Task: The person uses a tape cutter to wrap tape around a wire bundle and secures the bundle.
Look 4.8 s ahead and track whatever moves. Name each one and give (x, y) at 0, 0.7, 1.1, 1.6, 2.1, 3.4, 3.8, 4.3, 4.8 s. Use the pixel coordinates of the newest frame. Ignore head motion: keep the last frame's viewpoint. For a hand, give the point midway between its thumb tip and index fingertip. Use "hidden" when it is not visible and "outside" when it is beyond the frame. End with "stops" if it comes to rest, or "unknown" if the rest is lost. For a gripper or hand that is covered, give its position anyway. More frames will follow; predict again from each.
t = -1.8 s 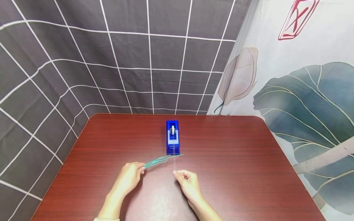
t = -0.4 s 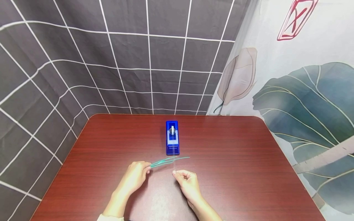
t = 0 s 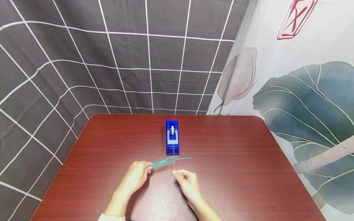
green wire bundle: (163, 162) (167, 163) (168, 164) (171, 164) (175, 165) (179, 165) stops
left hand: (152, 170) (156, 170) (158, 170) (161, 170) (165, 170) (170, 172) (171, 171) stops

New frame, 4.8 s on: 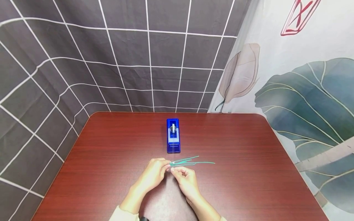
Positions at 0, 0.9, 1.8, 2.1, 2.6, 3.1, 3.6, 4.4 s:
right hand: (173, 171) (175, 169) (174, 166) (175, 166) (178, 164) (178, 160) (179, 166) (178, 165)

